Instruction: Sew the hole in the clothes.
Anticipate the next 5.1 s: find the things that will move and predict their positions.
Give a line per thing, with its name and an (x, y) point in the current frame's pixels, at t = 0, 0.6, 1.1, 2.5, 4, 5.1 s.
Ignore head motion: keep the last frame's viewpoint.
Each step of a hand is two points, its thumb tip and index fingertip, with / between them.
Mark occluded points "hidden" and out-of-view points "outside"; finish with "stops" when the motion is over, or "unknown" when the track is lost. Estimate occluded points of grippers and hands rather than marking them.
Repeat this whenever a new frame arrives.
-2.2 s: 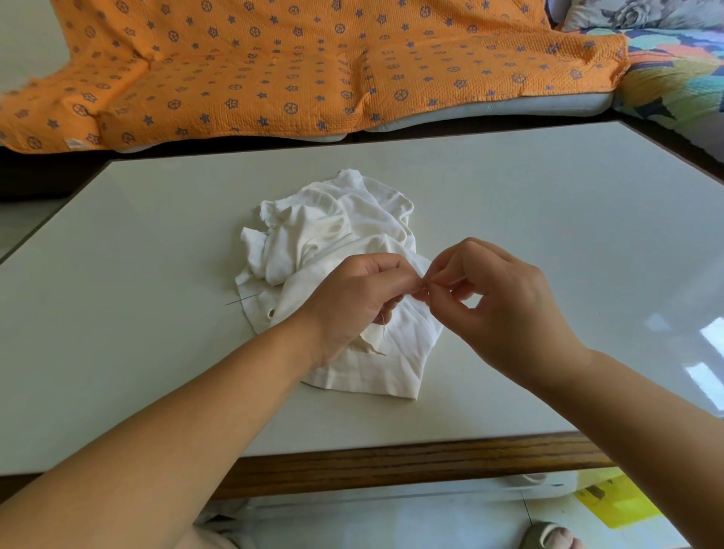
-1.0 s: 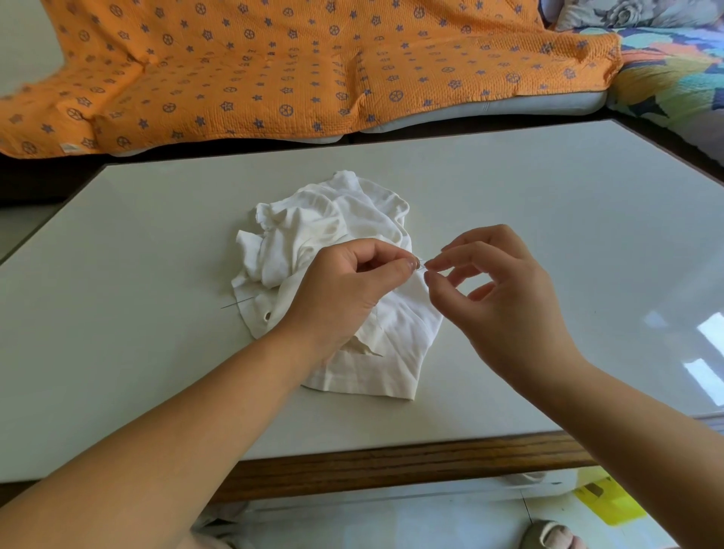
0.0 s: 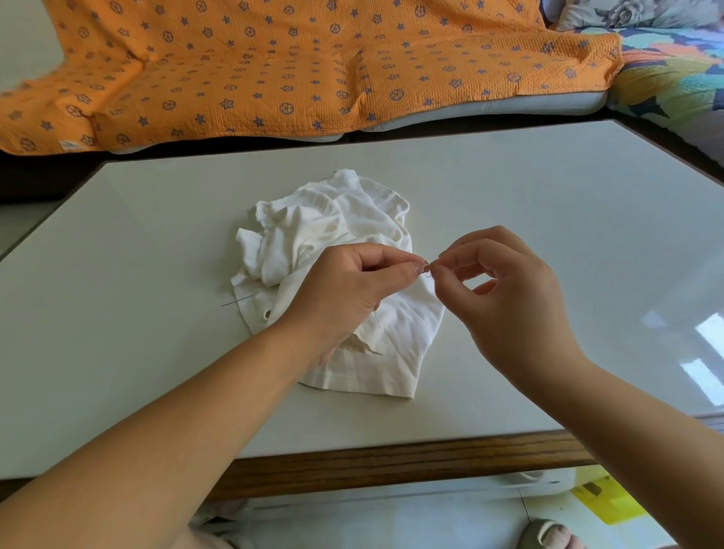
white thread: (429, 266) (423, 272) (422, 274) (419, 269) (433, 306) (531, 299)
left hand: (417, 264)/(427, 263) (412, 274)/(425, 272) (413, 273)/(427, 277) (415, 271)/(420, 273) (394, 275)/(406, 281) (394, 282)/(401, 285)
right hand: (435, 270)/(435, 273) (429, 275)/(434, 278) (428, 276)/(432, 278) (428, 279)/(416, 266) (433, 270)/(416, 224) (395, 307)/(385, 276)

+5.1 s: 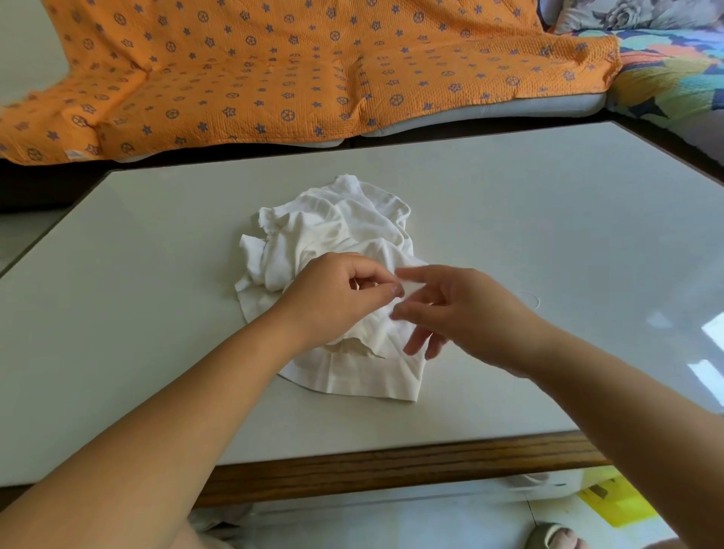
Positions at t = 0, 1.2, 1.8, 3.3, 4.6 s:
white torn garment: (334, 255) (334, 255) (334, 255) (339, 290) (334, 262)
white thread: (532, 301) (474, 330) (479, 329) (501, 305) hidden
left hand: (396, 285)/(403, 289) (368, 257)/(374, 260) (391, 268)/(395, 274) (294, 344)/(304, 331) (408, 299)/(415, 310)
right hand: (398, 310)/(387, 280) (471, 289)/(461, 309) (421, 245)/(413, 255) (396, 352)/(397, 362) (439, 300)/(436, 307)

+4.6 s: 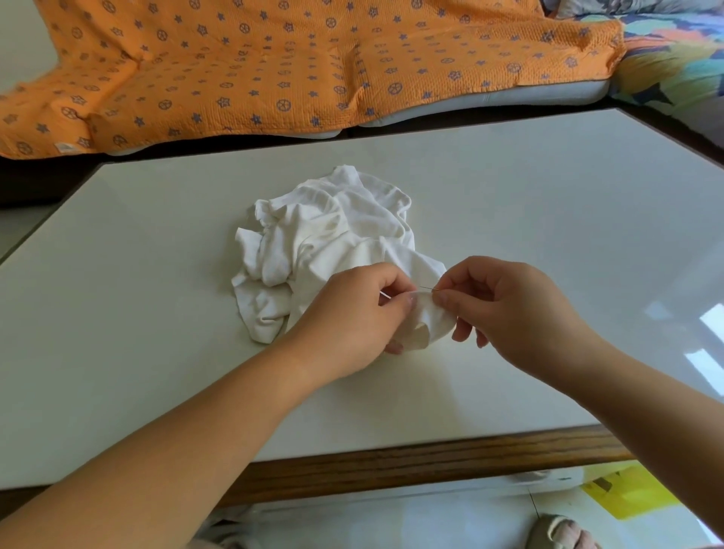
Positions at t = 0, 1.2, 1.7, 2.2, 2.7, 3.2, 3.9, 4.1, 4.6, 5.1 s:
sewing needle: hidden (420, 298) (420, 297) (424, 299) (423, 294) (458, 258) (502, 212) hidden hidden hidden
white thread: hidden (532, 289) (533, 290) (533, 290) (532, 289) (542, 291) (491, 300) (483, 311) (454, 326) (462, 317)
left hand: (412, 293)/(419, 304) (407, 298)/(413, 299) (409, 295)/(414, 298) (417, 302)/(422, 304) (420, 298)/(431, 293) (422, 314)/(435, 312) (421, 318)/(432, 315) (413, 318)/(424, 317) (410, 313)/(421, 313) (407, 314)/(418, 315)
right hand: (443, 293)/(440, 301) (425, 304)/(420, 315) (429, 303)/(420, 312) (430, 303)/(426, 313) (432, 296)/(437, 310) (423, 300)/(420, 307) (501, 215)/(496, 229) (479, 235)/(482, 248) (421, 309)/(429, 307) (490, 249)/(497, 254)

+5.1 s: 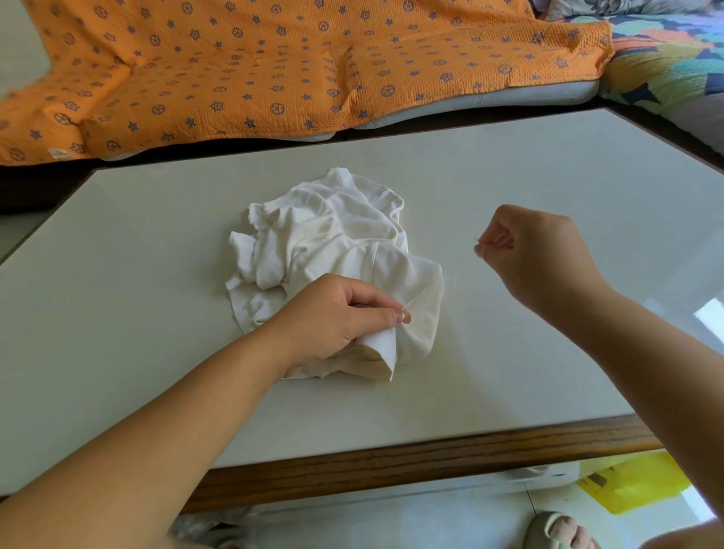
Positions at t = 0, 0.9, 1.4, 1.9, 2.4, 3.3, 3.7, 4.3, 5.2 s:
sewing needle: hidden (452, 255) (418, 262) (407, 304) (403, 308) (403, 308) (405, 309) (404, 315) hidden
white thread: (452, 317) (465, 302) hidden hidden hidden hidden hidden hidden hidden
right hand: (480, 249)/(486, 254) (454, 260)/(459, 263) (430, 259)/(424, 266) (424, 299)/(412, 309) (424, 301)/(404, 310) (422, 300)/(407, 313) (424, 300)/(409, 313) (421, 309)/(408, 318) (407, 307)/(409, 314)

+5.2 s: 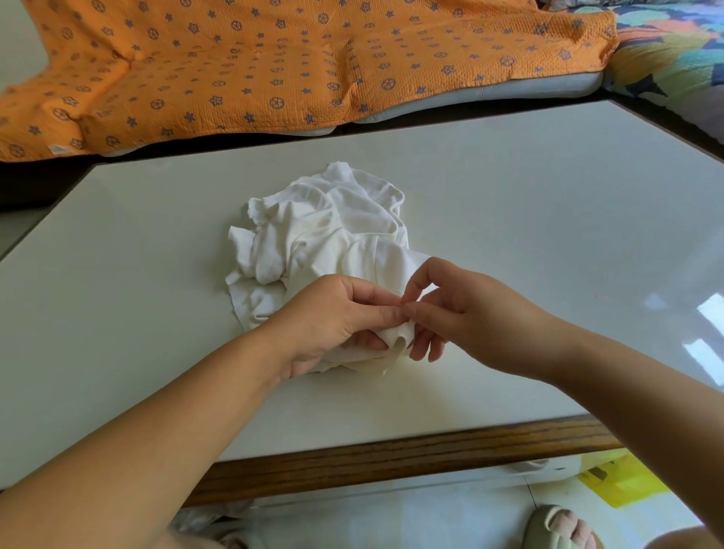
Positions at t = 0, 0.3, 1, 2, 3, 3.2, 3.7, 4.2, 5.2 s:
sewing needle: hidden hidden hidden hidden (469, 220) (453, 238) (449, 256) (445, 276) (473, 301)
white thread: hidden (461, 321) (447, 310) (475, 285) (471, 315) (469, 318) hidden hidden (464, 337)
left hand: (410, 315)/(414, 313) (403, 315)/(408, 312) (395, 322)/(400, 322) (395, 328)/(398, 327) (398, 328)/(401, 328) (399, 329)/(403, 325) (408, 307)/(416, 301) (424, 309)/(430, 306) (409, 302)/(419, 299)
right hand: (407, 301)/(410, 308) (458, 230)/(465, 246) (436, 265)/(427, 246) (482, 251)/(483, 268) (471, 243)/(462, 254) (457, 246)/(440, 261) (403, 308)/(414, 317) (457, 296)/(457, 310) (505, 314)/(486, 315)

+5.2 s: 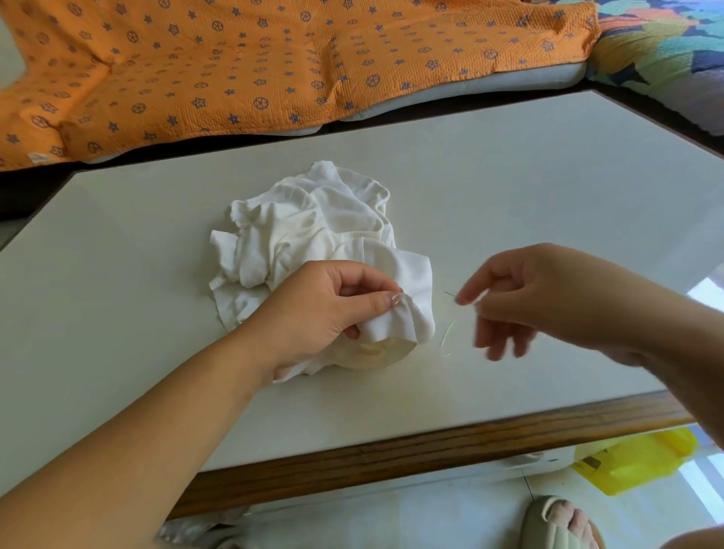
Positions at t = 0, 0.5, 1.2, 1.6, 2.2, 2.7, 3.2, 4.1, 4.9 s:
sewing needle: (457, 297) (472, 298) (411, 307) (410, 308) (457, 287) (418, 319) (411, 316) hidden hidden
white thread: (449, 334) (464, 333) hidden hidden (452, 334) (438, 373) (433, 374) (454, 359) hidden
left hand: (392, 300)/(402, 297) (386, 298)/(393, 296) (385, 299)/(392, 294) (386, 299)/(392, 294) (379, 297)/(387, 293) (384, 298)/(393, 293) (387, 301)/(393, 297) (408, 303)/(422, 298) (405, 312)/(416, 310)
right hand: (489, 309)/(470, 310) (495, 308)/(463, 297) (434, 318)/(410, 319) (434, 316)/(408, 318) (478, 297)/(442, 286) (431, 322)/(414, 323) (421, 316)/(410, 323) (407, 290)/(399, 292) (487, 208)/(477, 216)

